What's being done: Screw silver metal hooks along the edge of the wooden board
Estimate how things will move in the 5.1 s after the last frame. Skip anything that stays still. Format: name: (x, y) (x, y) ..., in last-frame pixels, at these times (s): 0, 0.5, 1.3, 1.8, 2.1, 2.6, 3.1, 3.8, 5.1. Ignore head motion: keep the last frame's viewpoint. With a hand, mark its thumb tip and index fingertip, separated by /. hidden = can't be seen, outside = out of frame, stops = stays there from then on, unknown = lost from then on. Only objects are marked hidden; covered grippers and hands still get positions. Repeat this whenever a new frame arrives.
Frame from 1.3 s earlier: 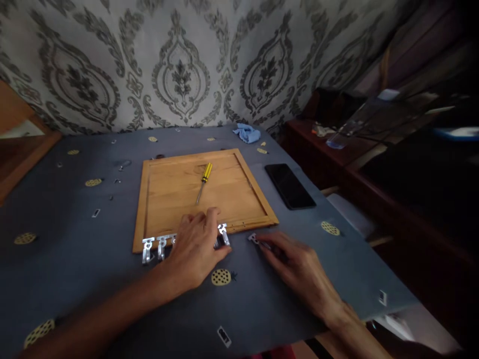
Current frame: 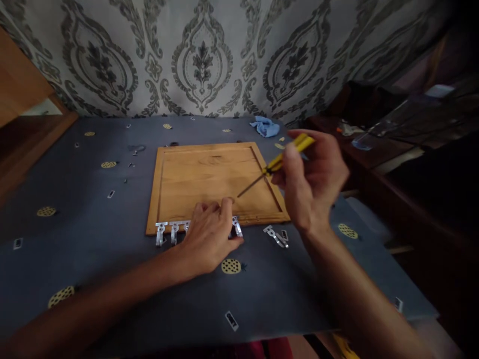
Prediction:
yellow and black screwdriver: (271, 168) (257, 192) (252, 196) (250, 199) (247, 194) (248, 195) (250, 195) stops
right hand: (276, 144)/(276, 136) (263, 180)/(262, 165) (241, 187)/(257, 183) (241, 192)/(254, 193) (247, 187)/(244, 180) (247, 189)/(244, 178) (247, 189)/(245, 181) (242, 193)/(252, 196) (245, 191)/(252, 194)

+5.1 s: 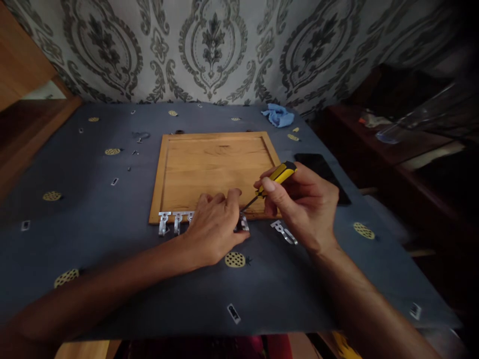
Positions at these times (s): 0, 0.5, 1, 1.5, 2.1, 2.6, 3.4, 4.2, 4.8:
yellow and black screwdriver: (266, 188) (266, 188) (273, 190) (266, 190) (276, 188) (268, 189) (283, 187) (265, 191) (266, 194)
right hand: (258, 181)/(265, 185) (258, 183)/(261, 180) (261, 182)/(276, 189) (253, 188)/(266, 189) (267, 180)/(277, 188) (254, 186)/(268, 189) (270, 179)/(282, 188) (247, 192)/(262, 192) (255, 190)/(274, 197)

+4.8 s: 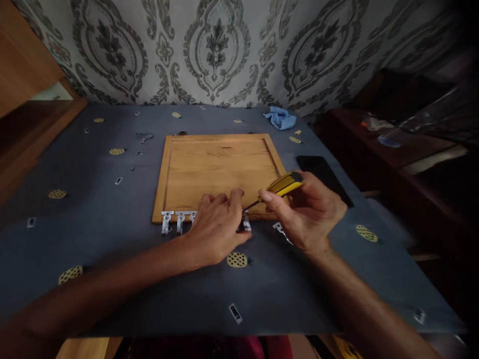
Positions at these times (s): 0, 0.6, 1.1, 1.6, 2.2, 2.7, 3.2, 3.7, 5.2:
yellow and black screwdriver: (269, 194) (271, 191) (266, 191) (267, 196) (264, 193) (266, 190) (263, 173) (246, 178) (231, 166)
right hand: (259, 190)/(277, 197) (258, 186)/(277, 191) (253, 193)/(267, 195) (251, 199)/(262, 196) (252, 197)/(265, 194) (255, 188)/(269, 190) (271, 162)/(274, 163) (266, 171)/(266, 163) (233, 158)/(228, 155)

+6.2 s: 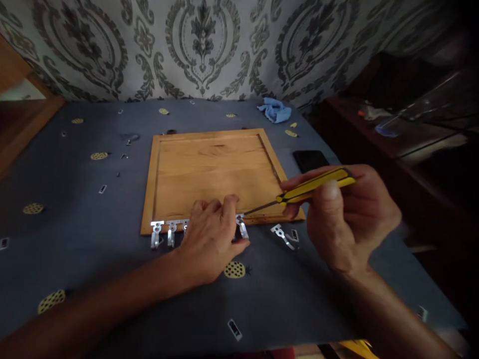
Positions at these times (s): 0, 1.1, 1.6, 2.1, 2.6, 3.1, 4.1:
yellow and black screwdriver: (288, 197) (268, 202) (262, 204) (267, 208) (294, 203) (272, 208) (266, 208)
right hand: (321, 179)/(314, 180) (277, 196)/(274, 182) (255, 202)/(266, 198) (267, 208)/(276, 197) (300, 195)/(327, 197) (271, 203)/(295, 205) (254, 212)/(270, 208)

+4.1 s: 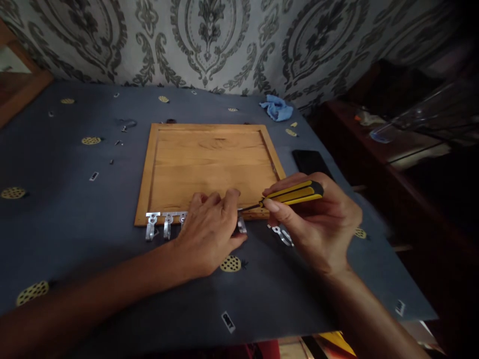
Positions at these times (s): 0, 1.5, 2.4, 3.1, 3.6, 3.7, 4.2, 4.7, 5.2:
yellow and black screwdriver: (272, 200) (276, 204) (274, 202) (272, 202) (274, 204) (275, 205) (286, 203) (276, 202) (270, 203)
right hand: (258, 204)/(276, 201) (258, 205)/(280, 202) (262, 202)/(267, 196) (258, 204)/(267, 198) (264, 205)/(265, 211) (262, 205)/(267, 205) (278, 200)/(279, 202) (267, 201)/(272, 196) (267, 208)/(268, 209)

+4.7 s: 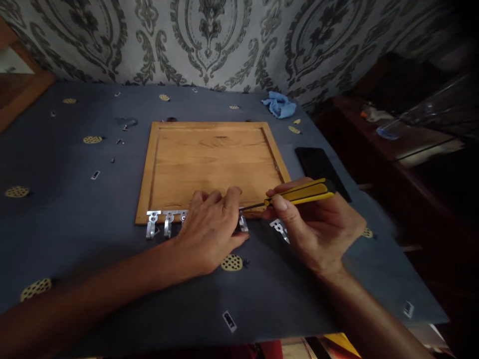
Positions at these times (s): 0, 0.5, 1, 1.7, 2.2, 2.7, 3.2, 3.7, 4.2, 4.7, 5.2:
yellow and black screwdriver: (278, 199) (272, 200) (274, 200) (273, 198) (324, 195) (283, 200) (276, 201) (298, 197) (283, 200) (277, 197) (274, 202)
right hand: (269, 199)/(274, 193) (269, 205)/(270, 206) (262, 201)/(274, 201) (266, 202)/(265, 202) (322, 188)/(305, 188) (273, 197)/(274, 192) (267, 205)/(266, 199) (284, 193)/(284, 196) (272, 197)/(277, 195) (265, 197)/(267, 194) (260, 201)/(261, 204)

